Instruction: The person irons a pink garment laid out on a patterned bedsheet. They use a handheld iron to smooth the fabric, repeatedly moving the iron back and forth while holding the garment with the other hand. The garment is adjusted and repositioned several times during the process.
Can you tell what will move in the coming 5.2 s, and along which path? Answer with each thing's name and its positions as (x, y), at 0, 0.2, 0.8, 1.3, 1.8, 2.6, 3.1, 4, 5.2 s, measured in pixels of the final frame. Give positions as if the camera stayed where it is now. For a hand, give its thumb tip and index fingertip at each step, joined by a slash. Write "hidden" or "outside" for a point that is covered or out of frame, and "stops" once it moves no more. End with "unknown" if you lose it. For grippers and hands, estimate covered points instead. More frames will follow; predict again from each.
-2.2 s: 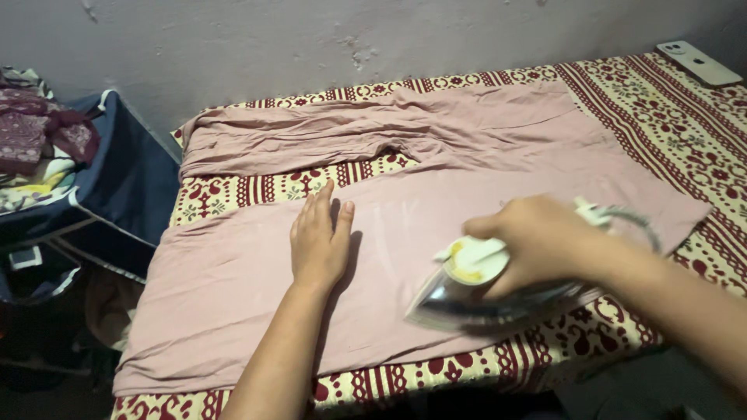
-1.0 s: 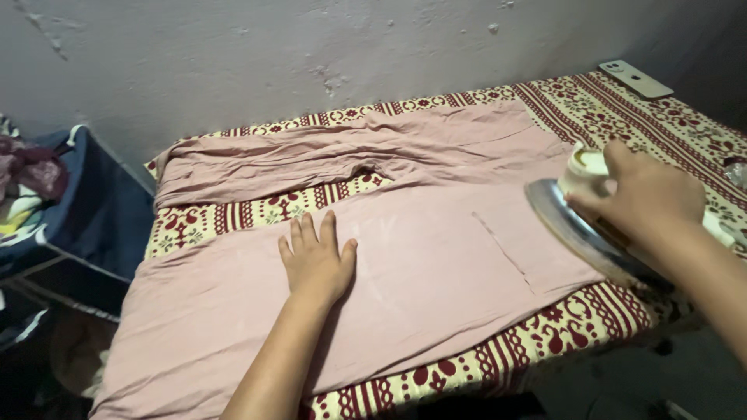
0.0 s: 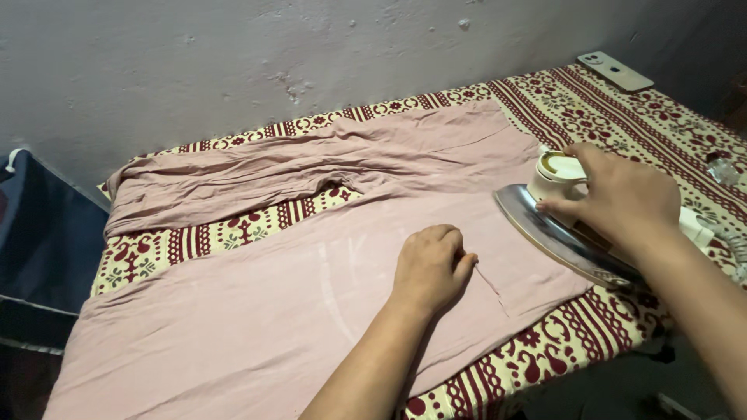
white and chrome clothes iron: (584, 225) (571, 197) (520, 209) (479, 201) (459, 211) (443, 223) (394, 212) (274, 265) (192, 351)
left hand: (475, 257)/(456, 256) (474, 261)/(457, 258) (471, 255)/(460, 251) (423, 224)/(413, 211) (406, 263)/(375, 222) (344, 275)/(310, 237) (323, 283)/(290, 245) (120, 349)/(73, 319) (68, 366)/(45, 339)
right hand: (538, 208)/(574, 163) (519, 177)/(561, 133) (484, 209)/(498, 147) (442, 200)/(446, 142) (422, 210)/(425, 151) (402, 230)/(404, 167) (353, 219)/(351, 162) (230, 275)/(228, 221) (152, 374)/(117, 299)

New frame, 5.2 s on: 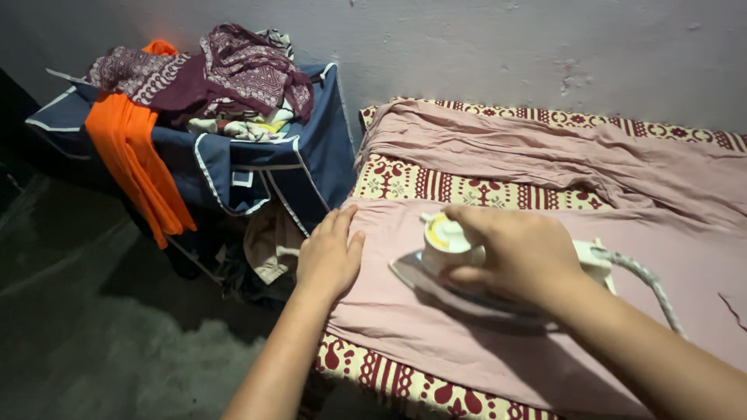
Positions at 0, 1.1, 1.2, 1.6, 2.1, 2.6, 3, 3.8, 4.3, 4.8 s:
white and chrome clothes iron: (490, 278) (460, 233) (455, 214) (451, 250) (431, 203) (414, 194) (423, 258) (412, 207) (510, 342) (400, 276)
pink trousers: (572, 245) (579, 241) (576, 239) (577, 239) (578, 238) (554, 231) (563, 234) (554, 236) stops
left hand: (360, 233)/(351, 206) (336, 204)/(335, 200) (336, 189)/(332, 187) (344, 191)/(340, 192) (335, 248)/(315, 236) (317, 251)/(314, 253) (305, 258)/(305, 259) (283, 250)/(291, 271) (277, 250)/(271, 267) (294, 323)/(291, 309)
right hand: (450, 277)/(447, 205) (420, 223)/(429, 173) (416, 204)/(428, 158) (413, 245)/(413, 182) (393, 195)/(399, 142) (375, 183)/(389, 140) (384, 251)/(385, 197) (374, 205)/(377, 147) (476, 347)/(446, 263) (356, 272)/(355, 215)

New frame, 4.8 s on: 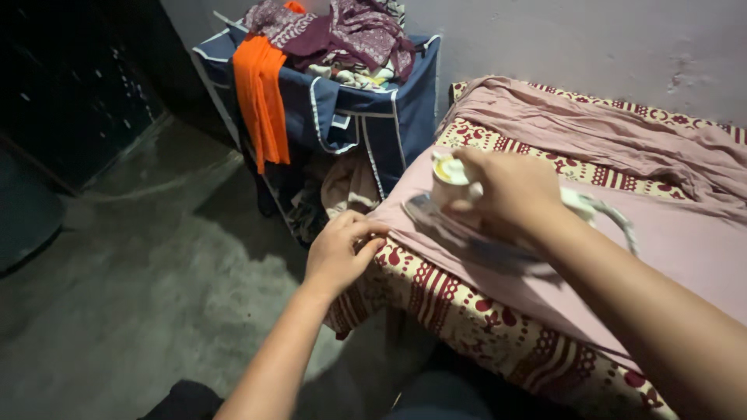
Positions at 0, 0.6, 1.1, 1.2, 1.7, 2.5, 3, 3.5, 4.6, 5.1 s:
white and chrome clothes iron: (488, 222) (552, 278) (534, 269) (503, 251) (475, 249) (467, 244) (476, 206) (497, 217) (523, 169) (518, 187)
pink trousers: (648, 224) (644, 230) (644, 226) (649, 223) (643, 226) (648, 229) (649, 229) (665, 230) stops
left hand: (384, 242)/(384, 230) (390, 246)/(389, 239) (387, 247)/(380, 241) (383, 250)/(376, 243) (349, 226)/(353, 225) (361, 231)/(360, 227) (357, 234)/(357, 232) (371, 174)/(377, 164) (407, 156)/(419, 146) (404, 155)/(417, 146)
right hand: (449, 210)/(457, 161) (520, 276)/(509, 204) (492, 258)/(495, 198) (468, 244)/(474, 182) (439, 247)/(442, 181) (431, 240)/(435, 176) (433, 195)/(445, 136) (458, 209)/(467, 152) (486, 154)/(503, 102) (483, 173)/(496, 121)

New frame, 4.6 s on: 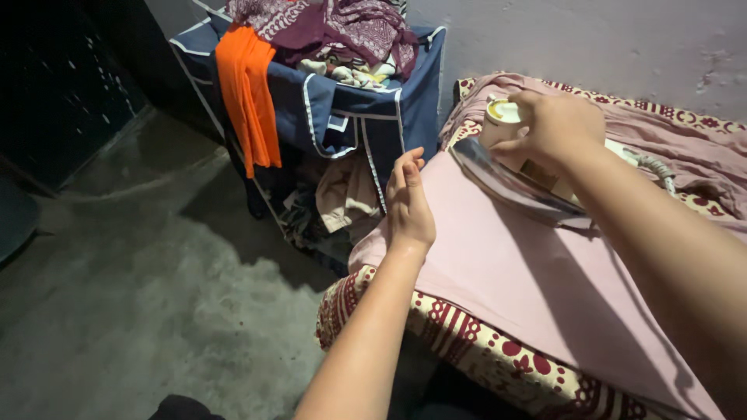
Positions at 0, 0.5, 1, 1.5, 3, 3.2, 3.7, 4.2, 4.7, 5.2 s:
white and chrome clothes iron: (533, 175) (529, 196) (540, 217) (551, 173) (540, 173) (539, 185) (566, 189) (568, 281) (485, 227) (512, 240)
left hand: (405, 166)/(418, 151) (401, 164)/(416, 150) (405, 139)/(413, 143) (416, 137)/(427, 129) (431, 143)/(433, 147) (425, 138)/(424, 134) (421, 132)/(417, 112) (378, 149)/(389, 147) (308, 166)/(328, 152) (332, 159)/(356, 154)
right hand: (492, 158)/(511, 100) (489, 181)/(504, 123) (502, 201)/(517, 145) (508, 156)/(533, 99) (498, 154)/(522, 98) (498, 171)/(517, 109) (522, 170)/(546, 113) (523, 270)/(523, 194) (441, 221)/(448, 153) (474, 233)/(472, 168)

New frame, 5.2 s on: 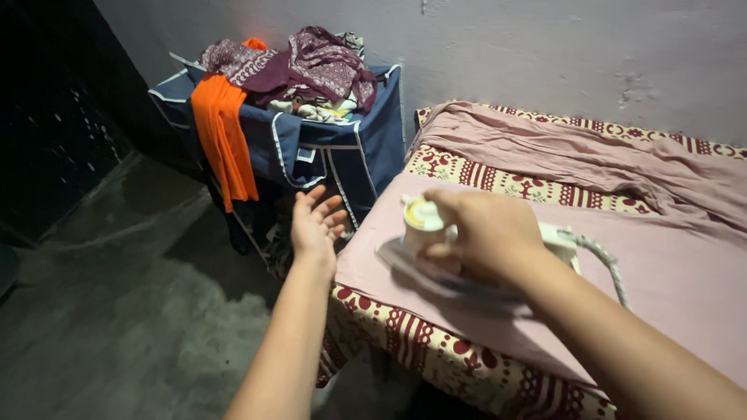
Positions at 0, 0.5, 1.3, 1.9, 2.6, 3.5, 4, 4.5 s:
white and chrome clothes iron: (465, 259) (554, 322) (677, 352) (663, 267) outside (655, 260) (611, 262) (598, 275)
left hand: (299, 194)/(323, 187) (405, 179)/(422, 180) (479, 245)/(456, 208) (489, 240)/(459, 209) (502, 232)/(477, 198) (541, 200)/(541, 181) (465, 217)/(452, 194) (385, 171)/(400, 158)
right hand: (430, 256)/(424, 196) (506, 311)/(502, 235) (611, 329)/(623, 252) (609, 241)/(631, 188) (707, 257)/(744, 208) (605, 235)/(623, 187) (564, 241)/(582, 199) (557, 256)/(559, 207)

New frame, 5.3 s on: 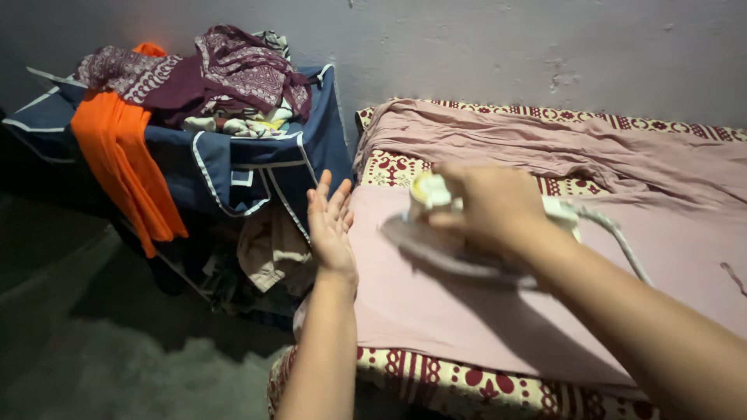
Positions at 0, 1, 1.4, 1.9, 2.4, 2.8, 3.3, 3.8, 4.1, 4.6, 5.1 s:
white and chrome clothes iron: (472, 237) (472, 287) (582, 256) (728, 358) (657, 319) (613, 259) (637, 333) (600, 364) (578, 266) (670, 367) (703, 271)
left hand: (308, 196)/(325, 171) (320, 204)/(338, 186) (428, 227)/(411, 203) (461, 249)/(433, 213) (499, 228)/(482, 205) (461, 198)/(464, 184) (490, 202)/(486, 188) (458, 231)/(448, 218) (453, 242)/(446, 220) (463, 247)/(459, 225) (459, 250)/(448, 217)
right hand: (431, 220)/(445, 185) (431, 283)/(430, 226) (537, 234)/(552, 197) (687, 327)/(691, 277) (613, 297)/(616, 239) (571, 240)/(576, 189) (589, 330)/(586, 253) (541, 362)/(546, 285) (528, 251)/(547, 209) (623, 348)/(627, 278) (653, 237)/(686, 201)

